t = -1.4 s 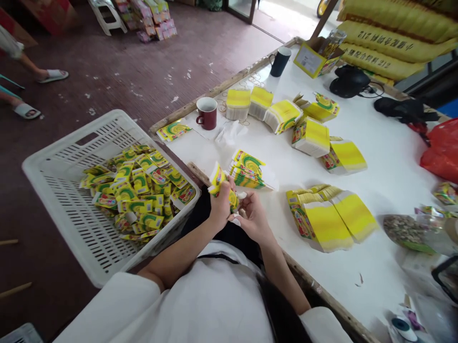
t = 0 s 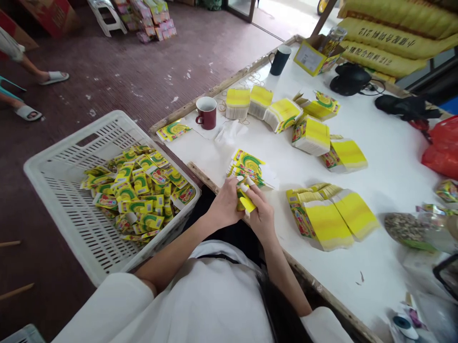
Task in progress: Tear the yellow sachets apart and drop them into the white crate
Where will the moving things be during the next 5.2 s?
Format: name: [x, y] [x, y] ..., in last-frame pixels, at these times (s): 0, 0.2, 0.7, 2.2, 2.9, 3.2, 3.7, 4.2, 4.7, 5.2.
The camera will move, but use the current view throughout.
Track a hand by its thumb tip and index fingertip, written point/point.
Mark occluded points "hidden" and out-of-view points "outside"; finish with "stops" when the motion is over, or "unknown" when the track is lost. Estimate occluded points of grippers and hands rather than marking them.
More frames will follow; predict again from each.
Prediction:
yellow printed carton packet: [243, 197] [240, 195] [217, 182] hidden hidden hidden hidden hidden hidden hidden
yellow printed carton packet: hidden hidden hidden [241, 200] [244, 198] [239, 195] [174, 193] hidden hidden hidden
yellow printed carton packet: hidden hidden hidden hidden hidden hidden [251, 166] [254, 165] [238, 202] [239, 192]
left hand: [242, 206]/[245, 183] [239, 205]/[239, 186] [230, 198]/[223, 175] [246, 217]/[244, 185] [243, 208]/[245, 181] [240, 207]/[237, 187] [202, 213]/[203, 183] [247, 197]/[244, 194] [250, 205]/[256, 196] [242, 194]/[234, 188]
right hand: [250, 200]/[242, 187] [247, 201]/[242, 186] [251, 194]/[264, 173] [251, 204]/[250, 195] [248, 201]/[246, 182] [248, 203]/[243, 189] [251, 184]/[262, 169] [258, 177]/[264, 174] [245, 210]/[253, 204] [244, 201]/[249, 197]

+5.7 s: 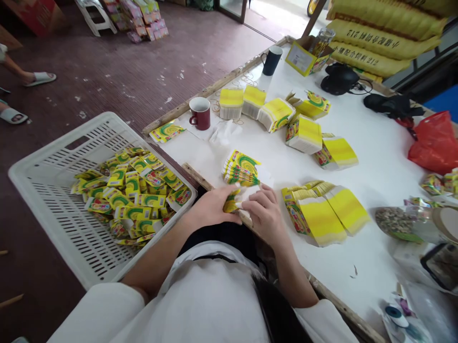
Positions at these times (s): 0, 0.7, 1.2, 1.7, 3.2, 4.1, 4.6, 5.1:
yellow printed carton packet: [235, 201] [237, 199] [238, 198] [137, 236] stops
yellow printed carton packet: hidden hidden [247, 163] [247, 165] [235, 196] [236, 196] [242, 200] [234, 196]
left hand: [241, 221]/[239, 187] [241, 209]/[242, 187] [236, 209]/[238, 189] [236, 223]/[215, 185] [233, 188]/[233, 184] [239, 210]/[241, 187] [241, 210]/[245, 189] [234, 207]/[234, 186]
right hand: [250, 204]/[243, 205] [239, 203]/[232, 187] [241, 209]/[241, 201] [255, 177]/[257, 173] [242, 198]/[246, 197] [251, 200]/[269, 177] [240, 202]/[238, 183] [244, 204]/[237, 193]

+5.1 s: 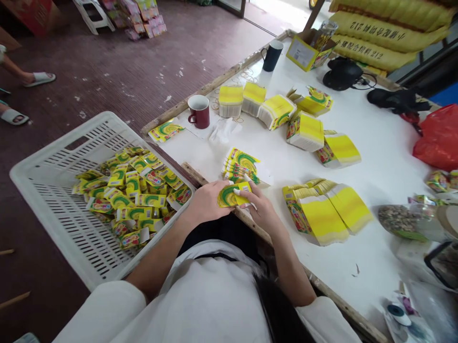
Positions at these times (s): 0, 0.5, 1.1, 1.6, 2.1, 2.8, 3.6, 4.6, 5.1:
yellow printed carton packet: [233, 195] [142, 186] [105, 235] stops
yellow printed carton packet: [245, 161] [245, 161] [243, 172] [230, 192] [235, 191] [230, 203] [239, 198] [191, 185] [148, 223]
left hand: [234, 206]/[234, 185] [179, 198]/[182, 175] [230, 191]/[227, 180] [238, 191]/[227, 181] [229, 187]/[231, 178] [222, 196]/[219, 167] [239, 212]/[241, 188] [208, 197]/[201, 178] [222, 189]/[218, 180]
right hand: [244, 202]/[236, 192] [251, 179]/[255, 170] [244, 184]/[255, 178] [231, 203]/[237, 196] [240, 197]/[245, 195] [249, 200]/[244, 201] [236, 202]/[233, 185] [244, 187]/[256, 165] [251, 176]/[256, 170]

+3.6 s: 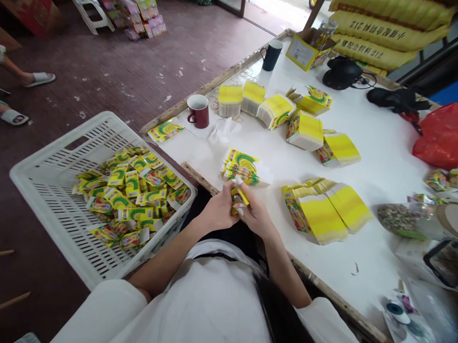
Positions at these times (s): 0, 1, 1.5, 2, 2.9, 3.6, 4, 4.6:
yellow printed carton packet: [238, 198] [189, 185] [145, 224] stops
yellow printed carton packet: hidden [243, 163] [243, 166] [216, 189] [237, 197] [231, 196] [230, 195] hidden
left hand: [237, 212]/[239, 188] [206, 198]/[200, 178] [220, 189]/[216, 180] [214, 181]/[220, 182] [239, 209]/[238, 184] [230, 205]/[229, 185] [231, 206]/[230, 185] [215, 192]/[208, 184]
right hand: [235, 202]/[231, 185] [242, 187]/[254, 165] [249, 176]/[255, 170] [218, 209]/[230, 196] [244, 192]/[246, 174] [238, 199]/[235, 179] [235, 206]/[233, 198] [246, 175]/[251, 172]

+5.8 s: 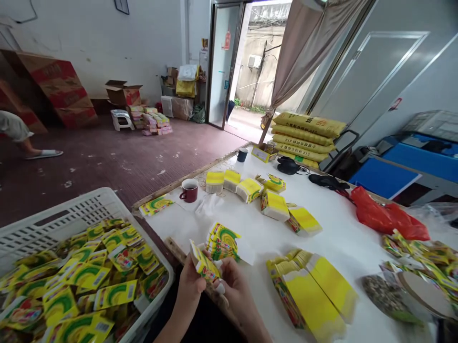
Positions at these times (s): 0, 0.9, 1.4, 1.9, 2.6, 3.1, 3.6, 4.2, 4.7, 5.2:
yellow printed carton packet: [208, 270] [218, 269] [224, 282] [216, 273] [138, 265] hidden hidden hidden hidden hidden
yellow printed carton packet: hidden hidden hidden hidden [227, 237] [230, 238] [198, 267] [213, 280] [221, 283] [215, 273]
left hand: [205, 280]/[206, 255] [217, 288]/[218, 258] [219, 296]/[227, 270] [216, 283]/[216, 261] [175, 265]/[172, 261] [198, 258]/[193, 250] [196, 259]/[200, 253] [216, 314]/[217, 260] [218, 294]/[223, 269] [215, 285]/[214, 256]
right hand: [215, 280]/[220, 275] [231, 267]/[241, 244] [224, 271]/[218, 254] [225, 284]/[215, 259] [235, 251]/[236, 243] [233, 253]/[237, 248] [200, 294]/[211, 274] [225, 284]/[216, 288] [225, 269]/[222, 248] [225, 289]/[213, 267]

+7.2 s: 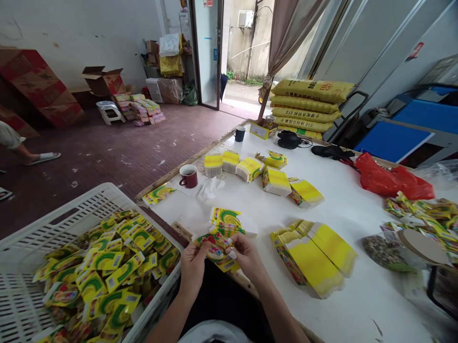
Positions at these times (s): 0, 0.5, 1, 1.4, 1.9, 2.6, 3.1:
yellow printed carton packet: [218, 250] [223, 257] [229, 252] [225, 252] [220, 247] hidden hidden
yellow printed carton packet: hidden hidden hidden hidden [226, 217] [228, 219] [212, 234]
left hand: [210, 240]/[210, 236] [226, 268]/[223, 241] [233, 261]/[225, 237] [227, 260]/[227, 240] [221, 260]/[217, 240] [185, 252]/[185, 245] [201, 246]/[206, 232]
right hand: [227, 247]/[233, 248] [232, 248]/[237, 232] [233, 239]/[234, 227] [220, 253]/[218, 230] [234, 251]/[222, 240] [239, 228]/[240, 224] [226, 246]/[230, 240]

